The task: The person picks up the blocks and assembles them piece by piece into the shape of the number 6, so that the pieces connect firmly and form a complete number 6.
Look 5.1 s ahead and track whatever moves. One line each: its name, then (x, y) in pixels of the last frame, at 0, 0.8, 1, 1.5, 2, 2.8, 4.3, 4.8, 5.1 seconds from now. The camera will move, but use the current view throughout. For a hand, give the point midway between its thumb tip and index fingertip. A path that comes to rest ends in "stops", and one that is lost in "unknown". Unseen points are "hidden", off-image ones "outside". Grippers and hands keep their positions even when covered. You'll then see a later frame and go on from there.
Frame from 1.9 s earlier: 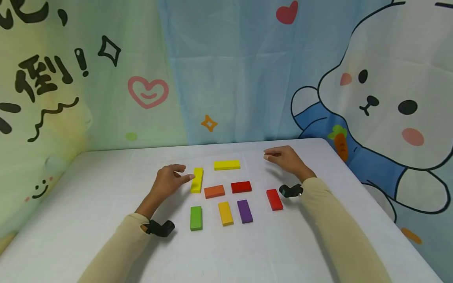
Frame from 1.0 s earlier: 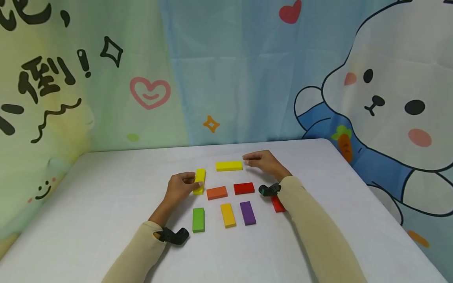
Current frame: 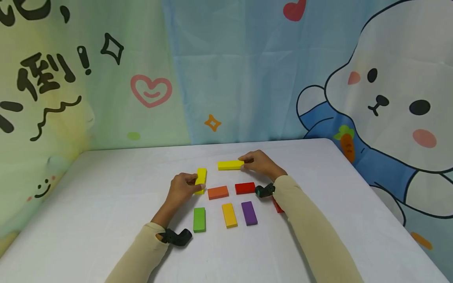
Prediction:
yellow block: (231, 165) (231, 163) (230, 162) (223, 160) (218, 160) (213, 160) (210, 158) stops
right hand: (245, 162) (245, 158) (244, 157) (237, 152) (231, 153) (227, 152) (223, 150) stops

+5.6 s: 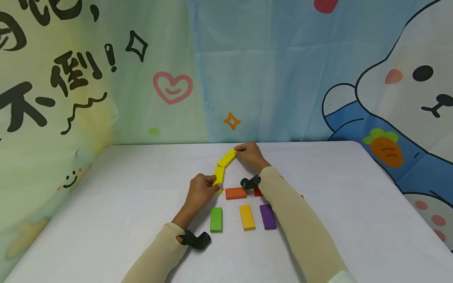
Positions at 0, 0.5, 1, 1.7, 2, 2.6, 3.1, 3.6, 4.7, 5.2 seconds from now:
right hand: (241, 151) (240, 151) (243, 150) (237, 160) (236, 171) (241, 180) (242, 186) (242, 190) (240, 191) (239, 192)

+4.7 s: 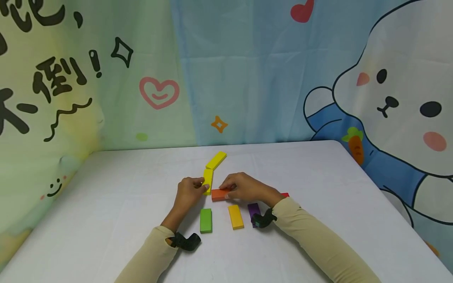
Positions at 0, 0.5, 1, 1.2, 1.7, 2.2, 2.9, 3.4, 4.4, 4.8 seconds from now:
right hand: (228, 191) (227, 192) (227, 194) (227, 194) (227, 194) (228, 191) (236, 186) (243, 183) (255, 182) (255, 184)

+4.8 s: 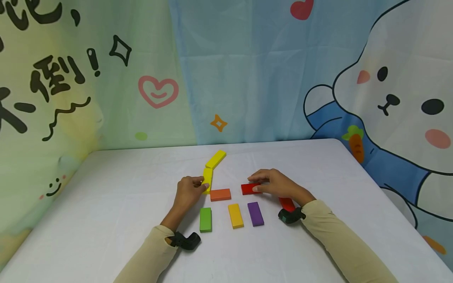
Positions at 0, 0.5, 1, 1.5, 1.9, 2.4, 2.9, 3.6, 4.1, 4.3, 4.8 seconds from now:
red block: (251, 189) (251, 189) (251, 189) (251, 190) (251, 190) (249, 189) (247, 187) (243, 190) (241, 192) stops
right hand: (255, 183) (254, 185) (254, 187) (254, 188) (254, 188) (252, 188) (250, 185) (246, 189) stops

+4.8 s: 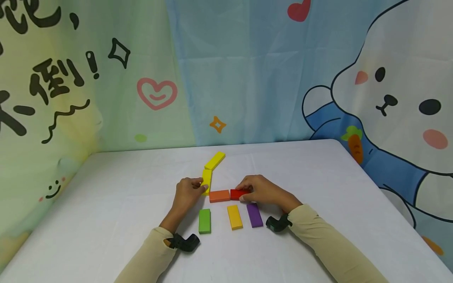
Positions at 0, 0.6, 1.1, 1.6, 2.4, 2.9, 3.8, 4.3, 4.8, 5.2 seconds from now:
right hand: (243, 193) (242, 194) (243, 193) (247, 187) (257, 198) (259, 205) (259, 213) (257, 214) (259, 211) (263, 207)

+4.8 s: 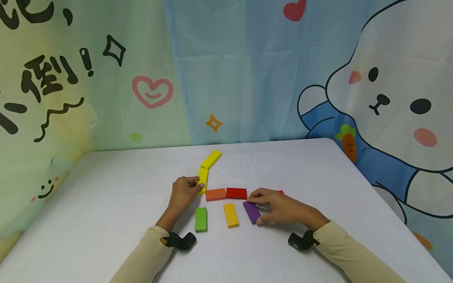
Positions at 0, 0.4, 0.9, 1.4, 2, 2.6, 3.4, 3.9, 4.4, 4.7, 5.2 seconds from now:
purple block: (252, 212) (256, 207) (257, 206) (257, 204) stops
right hand: (256, 209) (259, 205) (260, 204) (260, 202) (261, 201) (260, 198) (273, 197) (281, 196) stops

